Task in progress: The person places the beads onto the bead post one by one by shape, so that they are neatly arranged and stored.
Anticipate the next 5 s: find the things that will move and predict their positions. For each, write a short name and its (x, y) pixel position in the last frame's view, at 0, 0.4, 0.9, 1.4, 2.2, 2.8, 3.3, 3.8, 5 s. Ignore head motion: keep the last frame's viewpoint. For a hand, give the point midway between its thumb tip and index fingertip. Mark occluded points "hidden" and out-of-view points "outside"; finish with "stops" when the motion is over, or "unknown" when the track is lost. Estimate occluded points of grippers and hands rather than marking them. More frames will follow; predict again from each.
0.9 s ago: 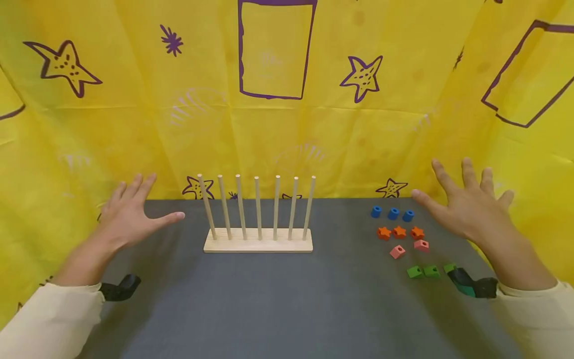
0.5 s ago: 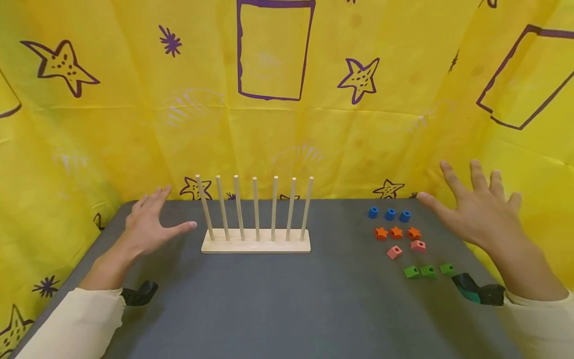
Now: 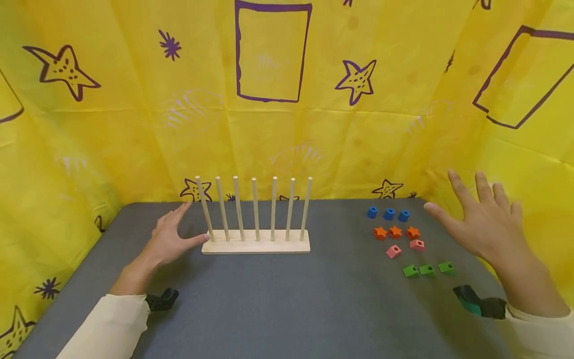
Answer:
green parallelogram bead: (447, 267) (447, 267) (447, 267) (447, 267) (447, 267) (445, 267) (443, 253) (433, 234) (338, 183)
left hand: (193, 219) (202, 228) (205, 232) (208, 236) (208, 240) stops
right hand: (442, 188) (448, 200) (454, 218) (465, 233) (447, 255) (445, 265) (444, 254) (434, 237) (339, 181)

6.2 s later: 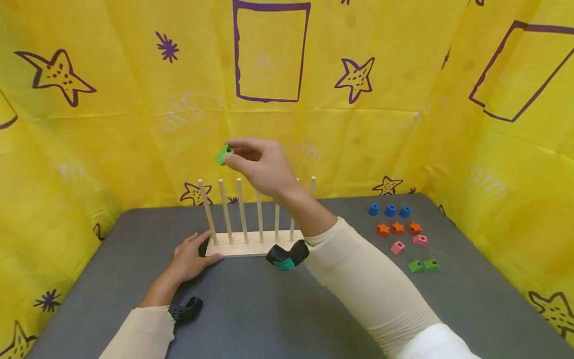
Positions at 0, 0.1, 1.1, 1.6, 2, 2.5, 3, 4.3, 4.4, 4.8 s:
green parallelogram bead: (223, 155) (212, 157) (198, 178) (202, 185) (203, 196) (206, 209) (209, 222) (214, 242) stops
right hand: (220, 152) (208, 152) (191, 170) (193, 182) (196, 194) (199, 205) (203, 220) (211, 238) (211, 239) (226, 233)

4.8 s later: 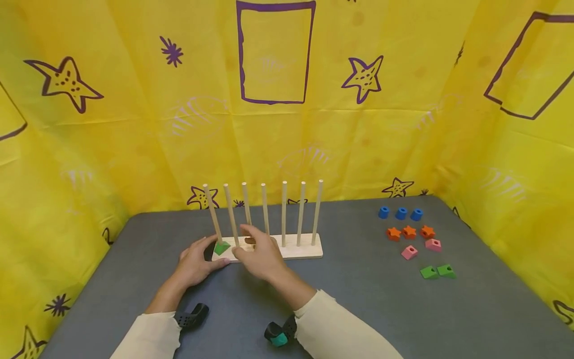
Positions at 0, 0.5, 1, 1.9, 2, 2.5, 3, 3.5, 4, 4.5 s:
green parallelogram bead: (446, 270) (446, 270) (446, 270) (446, 270) (446, 270) (446, 270) (442, 268) (445, 260) (445, 240) (411, 213)
right hand: (231, 237) (285, 228) (350, 225) (440, 237) (443, 240) (445, 257) (446, 264) (451, 260) (450, 242) (417, 212)

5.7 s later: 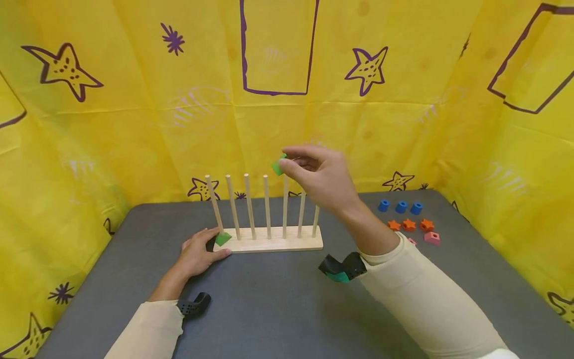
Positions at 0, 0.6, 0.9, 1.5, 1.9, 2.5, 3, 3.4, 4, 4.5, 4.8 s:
green parallelogram bead: (279, 166) (215, 156) (202, 160) (200, 175) (201, 179) (211, 185) (212, 199) (215, 214) (218, 231) (218, 236) (221, 235)
right hand: (278, 159) (210, 148) (196, 150) (191, 166) (192, 170) (199, 179) (204, 199) (208, 213) (213, 227) (219, 231) (224, 217)

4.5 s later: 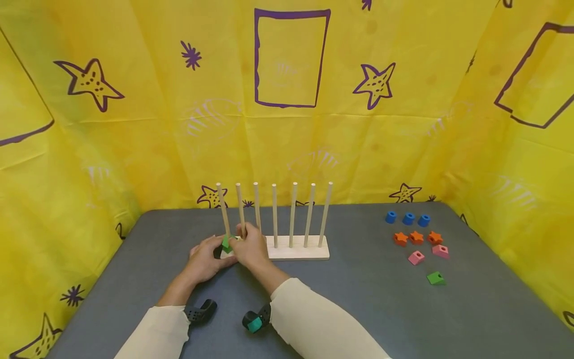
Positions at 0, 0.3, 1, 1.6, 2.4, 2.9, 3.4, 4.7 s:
green parallelogram bead: (435, 278) (435, 278) (435, 278) (435, 278) (435, 278) (435, 278) (434, 280) (410, 232)
right hand: (228, 237) (233, 223) (303, 199) (396, 208) (447, 250) (441, 267) (433, 276) (411, 231)

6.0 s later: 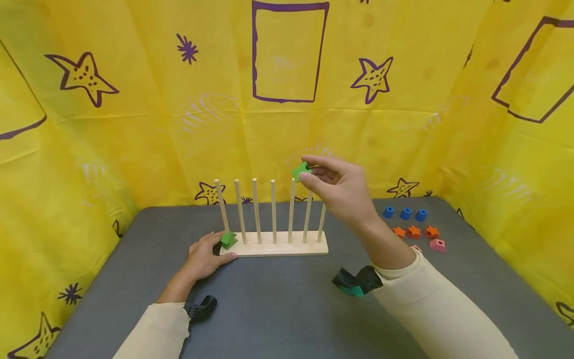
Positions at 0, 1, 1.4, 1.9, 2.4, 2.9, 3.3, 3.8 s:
green parallelogram bead: (300, 172) (221, 159) (213, 170) (218, 181) (219, 187) (221, 197) (221, 208) (223, 219)
right hand: (298, 168) (214, 154) (205, 165) (207, 177) (210, 182) (214, 193) (216, 201) (218, 211)

